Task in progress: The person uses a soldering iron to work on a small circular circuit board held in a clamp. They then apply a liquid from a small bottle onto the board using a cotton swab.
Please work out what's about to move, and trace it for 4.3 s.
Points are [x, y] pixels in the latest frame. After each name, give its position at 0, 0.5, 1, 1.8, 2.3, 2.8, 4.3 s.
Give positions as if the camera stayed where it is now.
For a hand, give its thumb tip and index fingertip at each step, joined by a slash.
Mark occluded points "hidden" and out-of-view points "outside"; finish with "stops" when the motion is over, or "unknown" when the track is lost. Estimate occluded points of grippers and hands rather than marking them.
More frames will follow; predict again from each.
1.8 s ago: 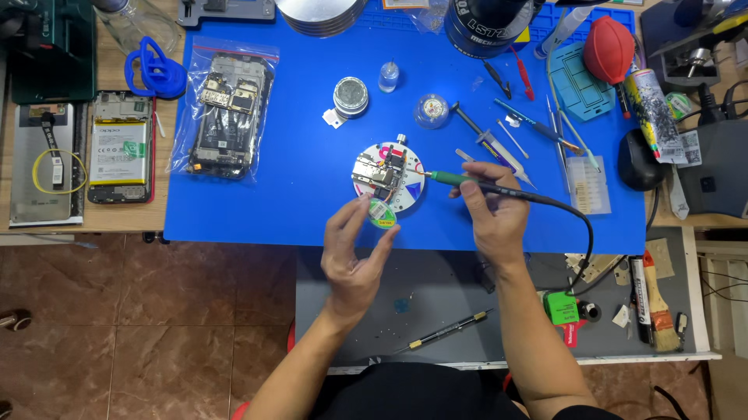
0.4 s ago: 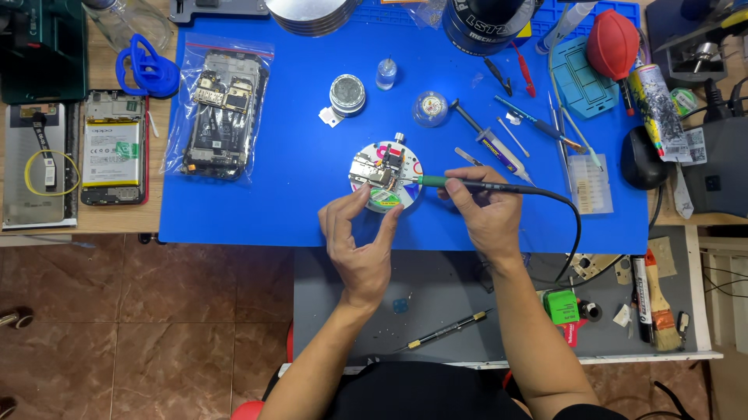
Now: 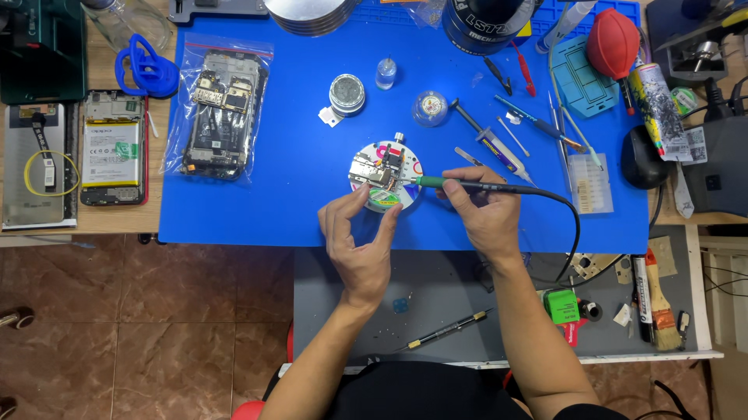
left hand: [401, 215]/[370, 199] [401, 216]/[370, 199] [398, 224]/[371, 195] [388, 226]/[363, 192] stops

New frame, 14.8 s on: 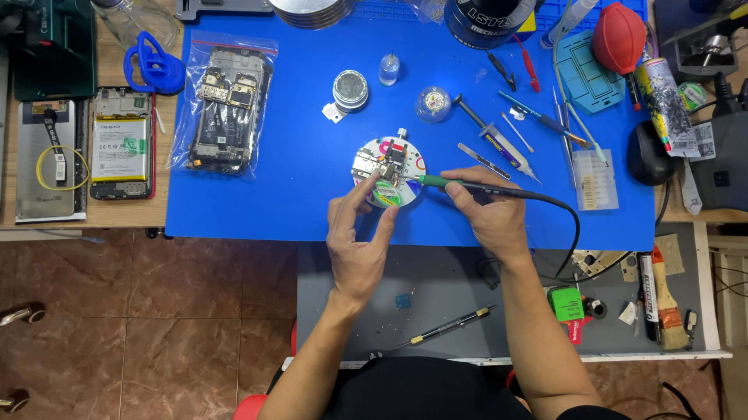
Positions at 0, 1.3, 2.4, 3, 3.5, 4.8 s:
green and black soldering iron: [463, 186] [416, 149] [488, 175] [502, 196] [474, 213] [450, 212]
small green desoldering wick spool: [388, 192] [310, 188] [329, 159] [369, 182] [395, 208] [396, 198]
round white clamp holder with circuit board: [389, 173] [374, 177] [402, 178] stops
left hand: [395, 216]/[374, 185] [307, 208]/[288, 189] [328, 179]/[308, 155] [378, 203]/[361, 177] [398, 230]/[398, 214] [401, 217]/[399, 202]
right hand: [448, 188]/[446, 182] [365, 191]/[387, 168] [437, 209]/[457, 192] [488, 216]/[483, 186] [462, 217]/[464, 198] [434, 215]/[431, 202]

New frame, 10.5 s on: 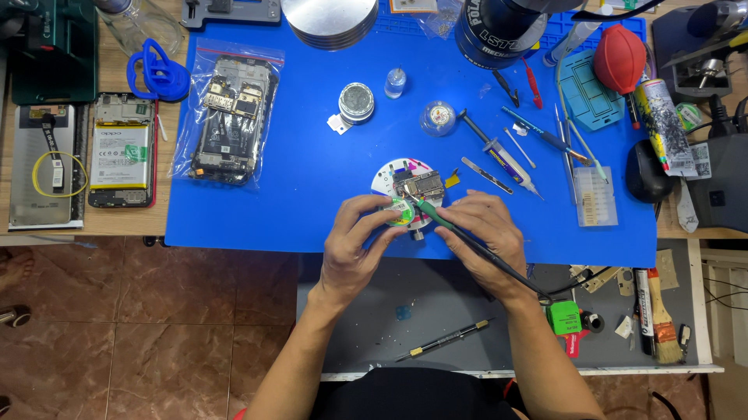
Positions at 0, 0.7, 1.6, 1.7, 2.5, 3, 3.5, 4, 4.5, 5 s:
right hand: [438, 233]/[438, 216] [438, 232]/[438, 214] [438, 233]/[439, 214] [439, 234]/[440, 215] [447, 237]/[454, 222] [440, 236]/[443, 221] stops

